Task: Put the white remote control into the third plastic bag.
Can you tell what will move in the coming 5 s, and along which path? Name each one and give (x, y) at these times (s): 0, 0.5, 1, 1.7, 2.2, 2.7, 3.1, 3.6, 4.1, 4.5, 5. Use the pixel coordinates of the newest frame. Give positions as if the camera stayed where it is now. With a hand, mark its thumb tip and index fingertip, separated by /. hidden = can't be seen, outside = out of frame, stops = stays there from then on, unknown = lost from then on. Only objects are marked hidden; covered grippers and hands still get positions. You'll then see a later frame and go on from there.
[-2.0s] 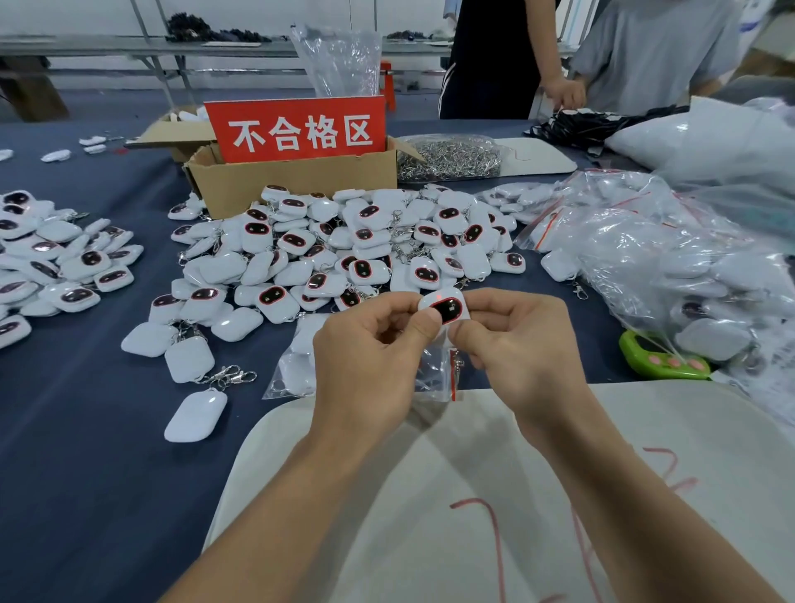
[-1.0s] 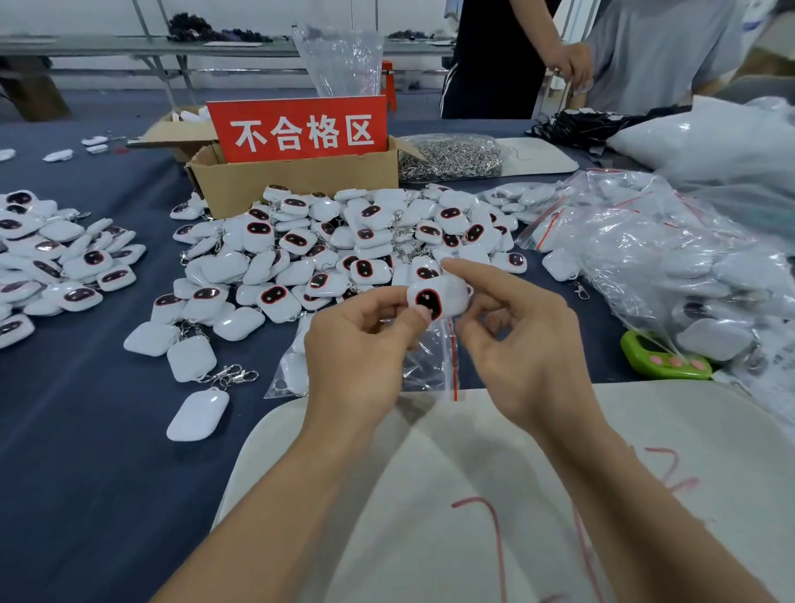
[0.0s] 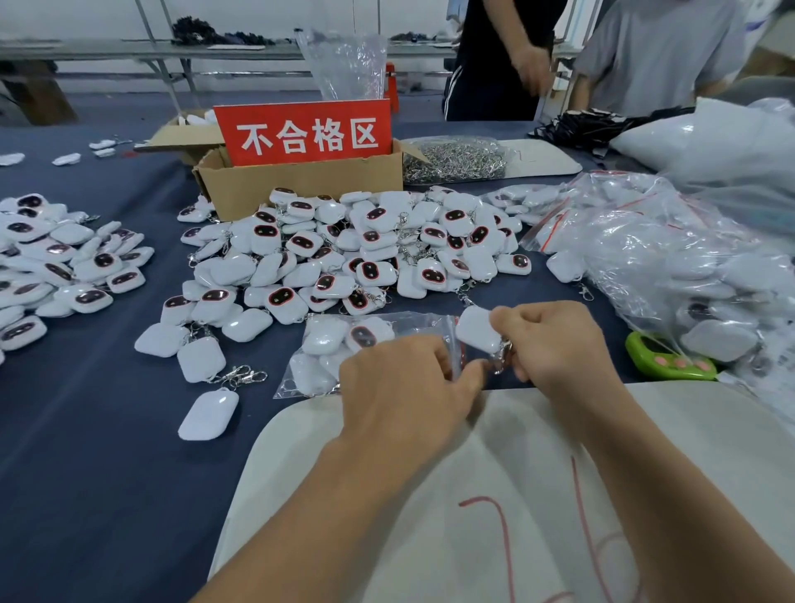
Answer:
white remote control keychain: (479, 329) (459, 332) hidden hidden hidden hidden hidden hidden hidden hidden hidden
white remote control keychain: (431, 275) (431, 275) (431, 275) (463, 315) (484, 342) (465, 315) (444, 326) (450, 319) (446, 315) (452, 312) (463, 311)
clear zip bag of remotes: (366, 348) (357, 350) (362, 346) (341, 330) (334, 352) (328, 356) stops
left hand: (483, 351)/(436, 374) (434, 329)/(428, 350) (417, 304)/(426, 325) (379, 280)/(387, 310) (406, 356)/(419, 347) (457, 328)/(451, 305) (418, 312)/(440, 294) (440, 313)/(456, 296) (437, 311)/(451, 310) (441, 309)/(450, 305) (441, 318)/(442, 297)
right hand: (500, 311)/(514, 354) (469, 322)/(491, 360) (437, 354)/(412, 356) (432, 306)/(425, 270) (484, 357)/(455, 317) (471, 301)/(487, 303) (444, 331)/(429, 315) (450, 327)/(433, 311) (445, 341)/(426, 311) (445, 329)/(444, 301) (464, 313)/(459, 304)

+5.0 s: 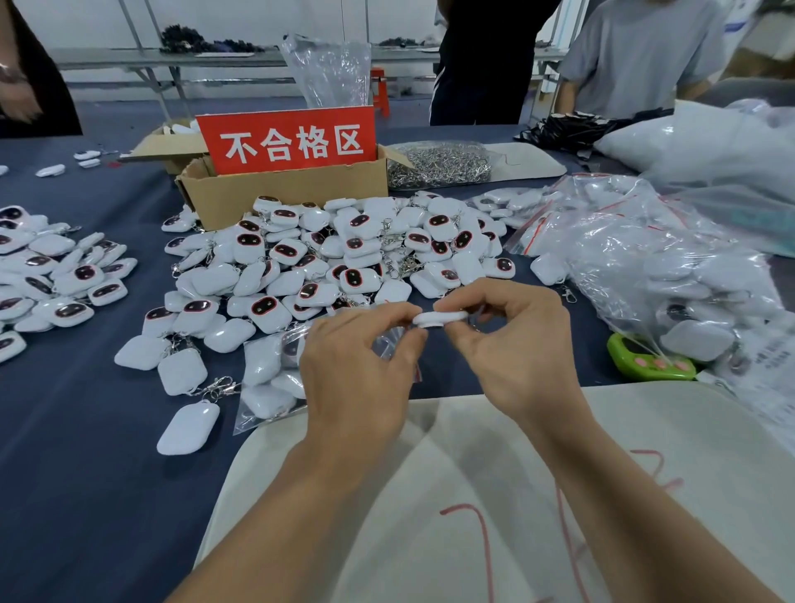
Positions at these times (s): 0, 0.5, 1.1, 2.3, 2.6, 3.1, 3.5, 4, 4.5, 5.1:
white remote control keychain: (440, 318) (421, 308) (440, 325) hidden hidden hidden hidden hidden hidden hidden
white remote control keychain: (443, 274) (443, 274) (443, 274) (449, 292) (450, 295) (458, 329) (460, 330) (464, 327) stops
clear zip bag of remotes: (311, 366) (316, 362) (311, 361) (344, 365) (344, 365) (338, 369) (338, 372) (343, 367) (353, 369) (347, 370)
left hand: (421, 325)/(421, 304) (378, 296)/(400, 329) (388, 339)/(375, 360) (235, 292)/(264, 290) (221, 294)/(246, 290) (313, 347)/(338, 331) (318, 376)/(328, 312) (272, 335)/(298, 284) (357, 367)/(360, 325) (387, 342)/(391, 325)
right hand: (445, 319)/(437, 311) (424, 317)/(419, 327) (452, 309)/(450, 332) (432, 301)/(441, 246) (464, 305)/(443, 297) (464, 325)/(446, 306) (465, 325)/(449, 313) (468, 321)/(453, 308) (471, 319)/(454, 305) (480, 337)/(465, 316)

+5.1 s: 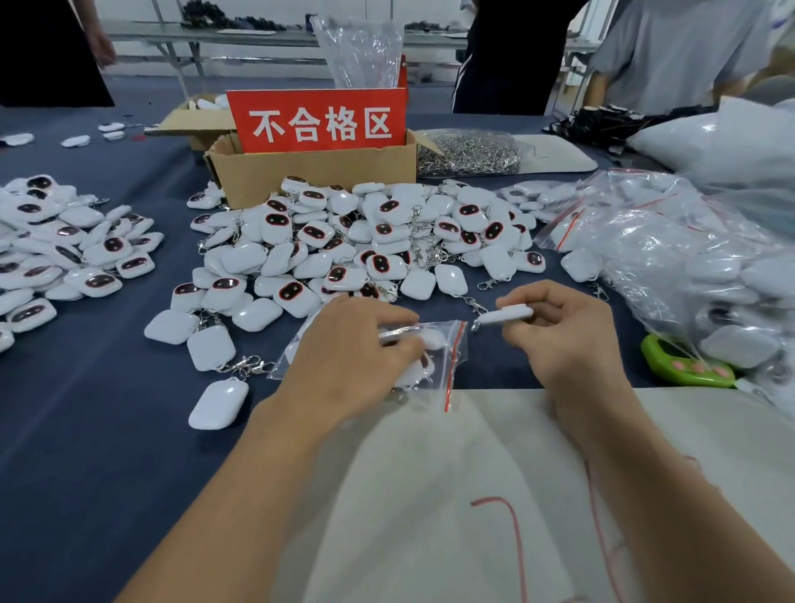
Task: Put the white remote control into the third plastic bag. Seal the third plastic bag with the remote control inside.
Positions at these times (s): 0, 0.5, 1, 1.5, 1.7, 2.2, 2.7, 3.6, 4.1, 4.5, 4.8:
white remote control keychain: (504, 316) (465, 311) (477, 318) (469, 309) (477, 312) (461, 311) (477, 308) hidden hidden hidden hidden
clear zip bag of remotes: (379, 356) (366, 349) (366, 349) (366, 349) (366, 349) (366, 349) (366, 349) (362, 340) (407, 298) (437, 297) (435, 304)
left hand: (419, 331)/(421, 313) (461, 304)/(456, 285) (471, 305)/(482, 290) (458, 298)/(465, 304) (465, 301)/(476, 310) (440, 291)/(432, 272) (454, 295)/(458, 300) (422, 294)/(426, 305) (411, 203)/(416, 220) (430, 294)/(437, 245) (409, 278)/(411, 247)
right hand: (511, 330)/(500, 308) (464, 323)/(448, 299) (479, 322)/(458, 318) (465, 338)/(450, 319) (474, 341)/(470, 311) (458, 333)/(453, 278) (502, 294)/(471, 296) (447, 346)/(438, 298) (462, 275)/(459, 260) (510, 234)/(505, 239) (490, 273)/(494, 263)

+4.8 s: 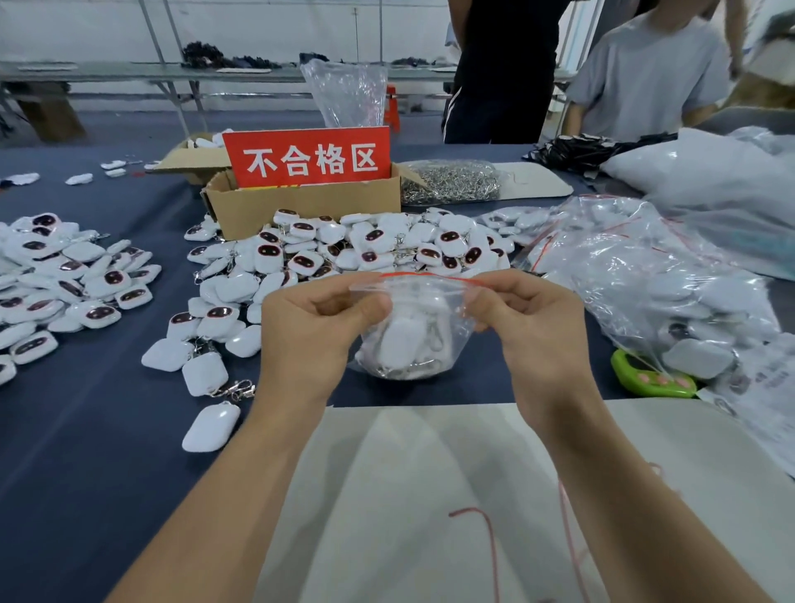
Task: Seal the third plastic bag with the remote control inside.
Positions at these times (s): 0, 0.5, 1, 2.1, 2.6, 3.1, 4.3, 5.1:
clear zip bag of remotes: (411, 327) (408, 327) (407, 330) (412, 352) (412, 356) (416, 347) (418, 338) (445, 316)
left hand: (387, 304)/(386, 276) (368, 286)/(367, 281) (364, 285)/(370, 289) (419, 324)/(413, 304) (427, 326)/(420, 315) (421, 318)/(414, 311) (379, 296)/(379, 303) (438, 316)/(416, 254)
right hand: (461, 297)/(462, 289) (461, 295)/(465, 301) (462, 296)/(464, 304) (433, 306)/(430, 309) (422, 318)/(420, 320) (438, 318)/(435, 314) (465, 294)/(446, 306) (443, 341)/(431, 335)

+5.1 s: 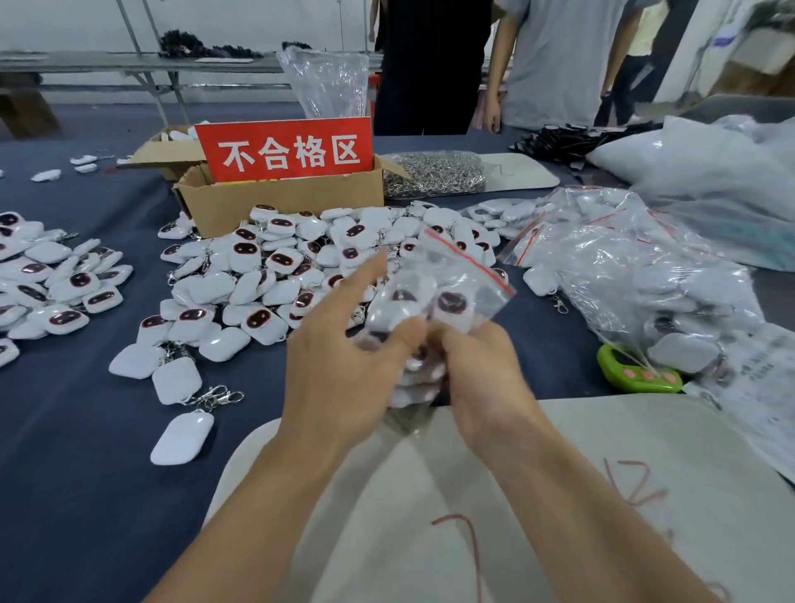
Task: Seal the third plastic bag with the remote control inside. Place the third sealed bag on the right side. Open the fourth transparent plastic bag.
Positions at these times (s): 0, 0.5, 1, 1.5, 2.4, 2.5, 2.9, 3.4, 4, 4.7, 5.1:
clear zip bag of remotes: (429, 313) (427, 327) (592, 290) (661, 285) (632, 276) stops
empty clear zip bag: hidden hidden hidden (559, 248) (442, 204) (406, 295) (337, 335) (314, 331) (346, 323) (365, 356) (366, 355)
left hand: (417, 316)/(393, 251) (404, 332)/(416, 330) (579, 292)/(611, 302) (564, 261)/(550, 272) (408, 202)/(408, 218) (384, 275)/(387, 293) (340, 393)/(350, 365) (326, 327)/(335, 343) (310, 357)/(326, 298) (374, 416)/(374, 289) (380, 399)/(371, 299)
right hand: (426, 340)/(413, 334) (413, 336)/(411, 326) (620, 271)/(641, 269) (671, 272)/(674, 245) (487, 261)/(473, 262) (420, 251)/(391, 282) (348, 361)/(331, 379) (343, 373)/(323, 367) (381, 334)/(356, 336) (403, 353)/(389, 362) (380, 355)/(377, 366)

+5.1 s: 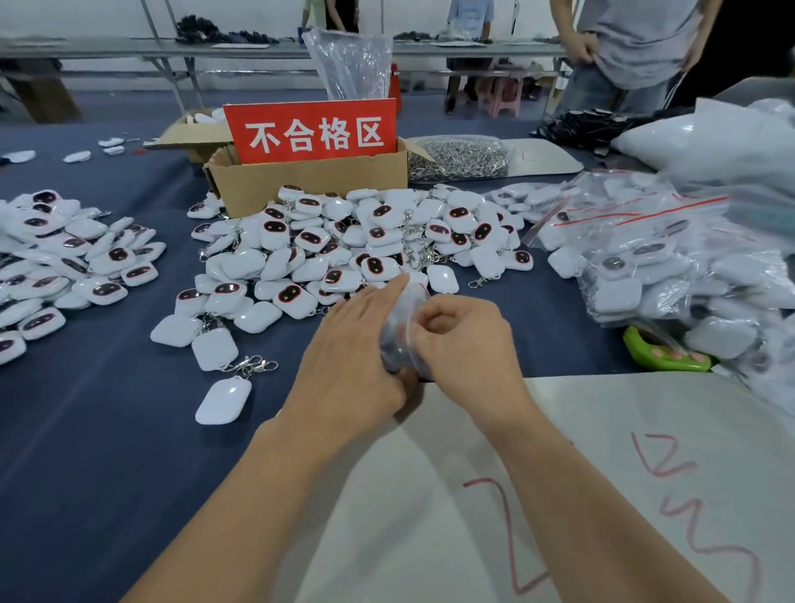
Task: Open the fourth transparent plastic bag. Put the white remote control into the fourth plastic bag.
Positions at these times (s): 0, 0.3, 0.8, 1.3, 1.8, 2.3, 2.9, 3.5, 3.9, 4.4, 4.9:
white remote control keychain: (442, 279) (442, 279) (442, 279) (445, 284) (447, 289) (447, 307) (432, 333) (423, 341) (427, 330) (444, 323) (438, 324)
empty clear zip bag: (400, 326) (394, 323) (358, 305) (379, 291) (347, 292) (336, 290) stops
left hand: (410, 371)/(402, 274) (411, 371)/(406, 267) (387, 343)/(410, 263) (371, 315)/(337, 225) (395, 340)/(372, 283) (420, 334)/(420, 294) (422, 330)/(444, 315) (422, 328)/(434, 316) (424, 318)/(436, 307) (443, 321)/(447, 315) (438, 325)/(438, 311)
right hand: (410, 329)/(408, 339) (415, 338)/(387, 320) (395, 321)/(407, 350) (444, 313)/(443, 267) (441, 315)/(438, 296) (470, 299)/(443, 298) (438, 326)/(431, 342) (433, 330)/(421, 344) (429, 348)/(421, 331) (451, 329)/(460, 309) (449, 315)/(447, 286)

